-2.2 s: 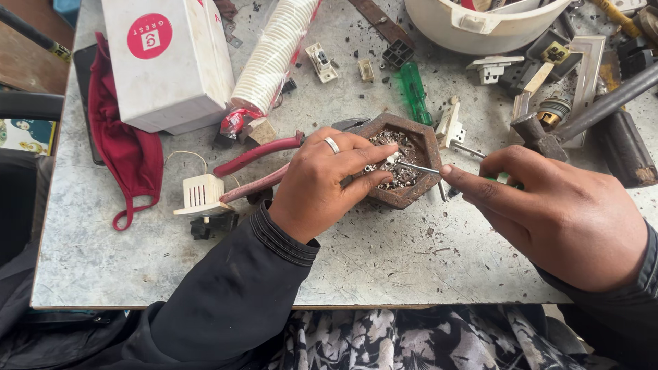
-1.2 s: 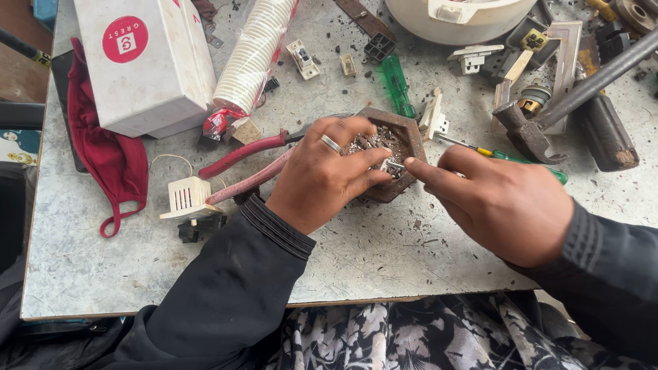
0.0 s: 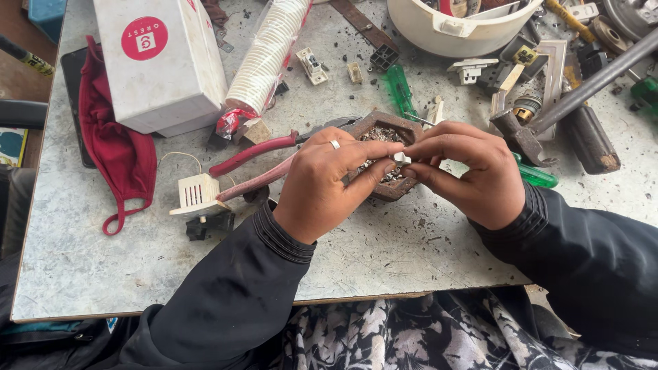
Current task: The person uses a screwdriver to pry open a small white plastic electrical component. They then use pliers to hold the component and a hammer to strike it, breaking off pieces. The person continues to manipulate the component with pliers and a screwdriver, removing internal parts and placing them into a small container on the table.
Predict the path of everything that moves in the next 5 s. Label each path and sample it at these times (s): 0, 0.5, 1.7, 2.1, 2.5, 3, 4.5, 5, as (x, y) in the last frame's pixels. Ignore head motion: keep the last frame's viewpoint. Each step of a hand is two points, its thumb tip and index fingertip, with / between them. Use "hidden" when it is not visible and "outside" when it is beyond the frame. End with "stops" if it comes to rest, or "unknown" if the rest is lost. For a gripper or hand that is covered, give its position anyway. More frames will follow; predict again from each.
small white plastic component: (401, 158) (397, 169) (365, 127) (365, 107) stops
white electrical switch: (436, 110) (436, 110) (436, 110) (436, 110) (453, 102) (413, 164) (415, 166) (458, 118)
red-handled pliers: (283, 152) (283, 152) (283, 152) (283, 152) (283, 152) (283, 152) (283, 152) (299, 145)
left hand: (387, 164)/(397, 145) (390, 177)/(404, 161) (349, 127)/(365, 114) (347, 125)/(340, 78) (360, 142)/(365, 105) (385, 173)/(394, 148) (387, 159)/(390, 132) (292, 162)/(268, 136)
right hand: (410, 173)/(407, 152) (416, 167)/(418, 157) (496, 19)/(492, 9) (533, 83)/(524, 73) (452, 91)/(450, 85) (433, 174)/(431, 158) (417, 197)/(397, 134) (464, 124)/(463, 102)

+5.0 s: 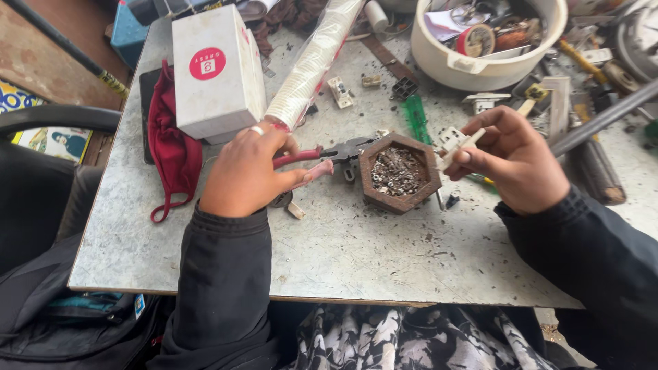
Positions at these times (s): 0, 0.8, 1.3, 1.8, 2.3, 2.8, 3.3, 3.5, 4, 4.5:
white electrical switch: (458, 145) (450, 144) (448, 152) (437, 157) (429, 158) (439, 166) (442, 147) (443, 164) (398, 177) (399, 177)
red-handled pliers: (314, 161) (326, 153) (342, 171) (350, 177) (351, 179) (348, 179) (357, 163) (355, 178) (331, 187) (335, 180)
claw hammer: (586, 132) (586, 132) (586, 132) (586, 132) (586, 132) (586, 132) (602, 129) (632, 125) (510, 173) (474, 193)
left hand: (309, 178)/(290, 155) (310, 180)/(305, 163) (329, 192)/(328, 174) (347, 199)/(331, 185) (350, 200)/(332, 167) (333, 188)/(315, 156) (345, 172)/(326, 141) (350, 185)/(328, 160) (351, 188)/(310, 171) (344, 185)/(313, 166)
right hand: (467, 151)/(466, 132) (464, 134)/(473, 129) (458, 139)/(471, 135) (447, 143)/(455, 137) (439, 149)/(446, 143) (458, 156)/(460, 133) (635, 114)/(614, 110) outside (534, 237)/(535, 180) (519, 243)/(542, 181)

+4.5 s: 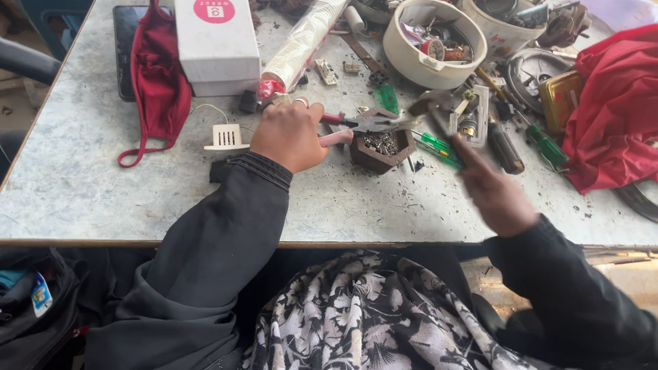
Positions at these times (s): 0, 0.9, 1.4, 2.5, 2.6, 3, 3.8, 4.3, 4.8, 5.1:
white electrical switch: (401, 122) (402, 117) (396, 119) (395, 119) (396, 122) (388, 119) (396, 118) stops
claw hammer: (452, 139) (452, 120) (450, 135) (475, 117) (538, 119) (456, 133) (503, 121) (452, 101) stops
left hand: (340, 140)/(311, 122) (324, 139)/(307, 121) (321, 141)/(305, 123) (317, 139)/(307, 115) (317, 143)/(305, 120) (314, 142)/(307, 117) (307, 140)/(300, 118) (314, 139)/(301, 118) (311, 143)/(302, 117) (313, 149)/(306, 116)
right hand: (485, 169)/(504, 120) (475, 180)/(465, 136) (465, 183)/(463, 140) (485, 171)/(486, 124) (529, 159)/(540, 106) (483, 190)/(476, 151) (489, 177)/(491, 150) (442, 148)/(439, 145) (391, 146)/(386, 140) (425, 112)/(416, 106)

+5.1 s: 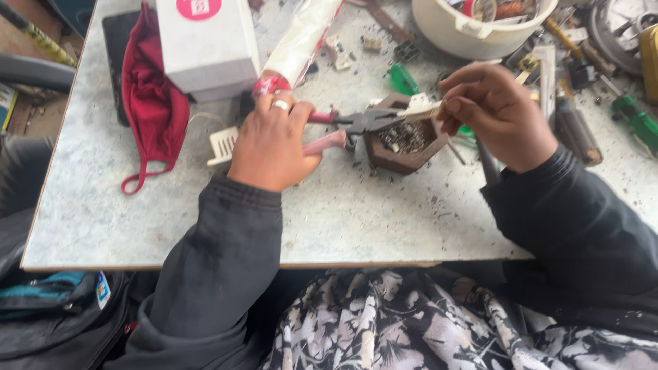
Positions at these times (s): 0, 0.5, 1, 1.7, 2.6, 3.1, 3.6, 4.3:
white electrical switch: (422, 105) (424, 105) (441, 106) (436, 97) (436, 97) (439, 101) (439, 106) (435, 105)
red-handled pliers: (336, 126) (329, 115) (329, 115) (329, 115) (329, 115) (342, 124) (334, 131) (385, 115)
small brass contact piece: hidden (436, 122) (458, 122) (443, 140) (447, 114) (543, 158) hidden hidden
left hand: (319, 151)/(308, 115) (402, 147)/(396, 114) (454, 127)/(456, 118) (436, 147)/(434, 140) (409, 134)/(424, 117) (422, 143)/(435, 124) (408, 122)/(416, 107) (396, 114)/(403, 98)
right hand: (453, 103)/(441, 95) (453, 121)/(446, 112) (464, 127)/(458, 119) (447, 153)/(453, 130) (460, 125)/(456, 113) (553, 163)/(548, 159) outside outside

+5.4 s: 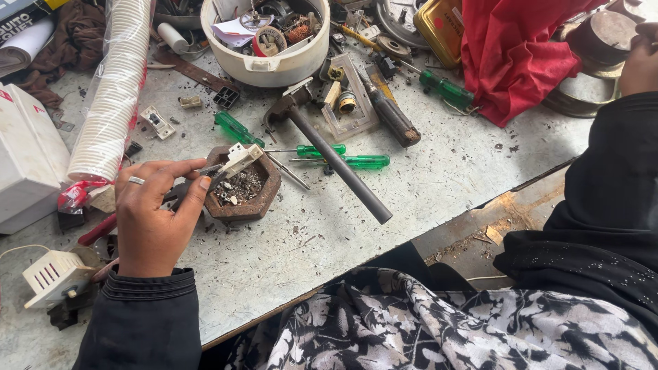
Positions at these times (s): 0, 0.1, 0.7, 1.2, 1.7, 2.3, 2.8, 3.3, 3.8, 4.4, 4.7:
white electrical switch: (242, 158) (241, 159) (239, 159) (230, 168) (237, 161) (236, 158) (241, 156) (242, 164) (244, 152) (241, 155) (251, 158)
red-handled pliers: (173, 191) (174, 193) (170, 197) (163, 211) (164, 212) (159, 209) (163, 209) (162, 204) (156, 204) stops
claw hammer: (327, 154) (327, 154) (327, 154) (327, 154) (323, 135) (343, 140) (321, 103) (372, 142) stops
left hand: (204, 179)/(203, 166) (205, 180)/(202, 165) (201, 180)/(200, 166) (212, 204)/(185, 169) (185, 217)/(171, 191) (189, 233)/(158, 187) (183, 226)/(155, 195) (189, 225)/(150, 195) (185, 214)/(143, 190) (182, 211)/(139, 190) (167, 205)/(147, 186)
right hand: (627, 36)/(625, 28) (621, 44)/(621, 33) (618, 50)/(627, 36) (410, 130)/(402, 110) (336, 164)/(326, 107) (399, 200)/(369, 154) (282, 166)/(274, 133) (258, 166)/(248, 148) (259, 152)/(258, 134) (257, 157)/(254, 146) (257, 172)/(264, 149)

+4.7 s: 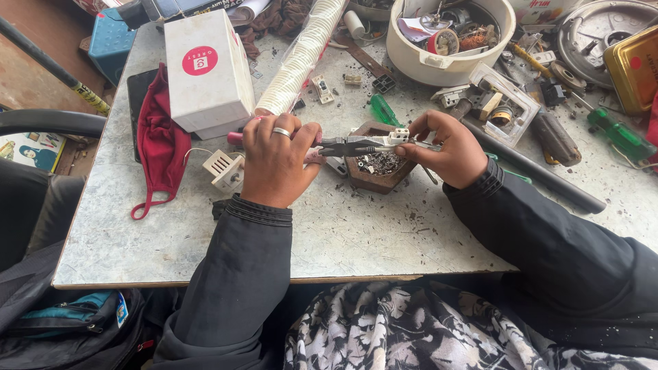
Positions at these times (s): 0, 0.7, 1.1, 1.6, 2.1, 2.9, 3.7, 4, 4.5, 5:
white electrical switch: (400, 139) hidden hidden hidden hidden (379, 146) (378, 139) (377, 138) (377, 144) (376, 139)
red-handled pliers: (317, 148) (322, 150) (324, 134) (332, 102) (315, 120) (305, 128) (306, 129) (306, 128) (305, 124) (308, 114)
claw hammer: (519, 160) (519, 160) (519, 160) (519, 160) (519, 160) (463, 128) (497, 148) (519, 172) (487, 141) (490, 142)
left hand: (317, 156)/(314, 135) (313, 143)/(321, 138) (309, 126)/(284, 99) (263, 117)/(224, 95) (266, 81)/(253, 77) (263, 105)/(247, 80) (263, 93)/(247, 86) (262, 92)/(250, 87) (276, 90)/(254, 81) (273, 73)/(242, 75)
right hand: (399, 153)/(410, 136) (368, 173)/(361, 143) (367, 156)/(363, 133) (374, 127)/(375, 105) (376, 169)/(374, 128) (448, 154)/(449, 131) (512, 157)/(510, 136) (400, 156)/(388, 128) (500, 152)/(495, 137) (505, 157)/(514, 112)

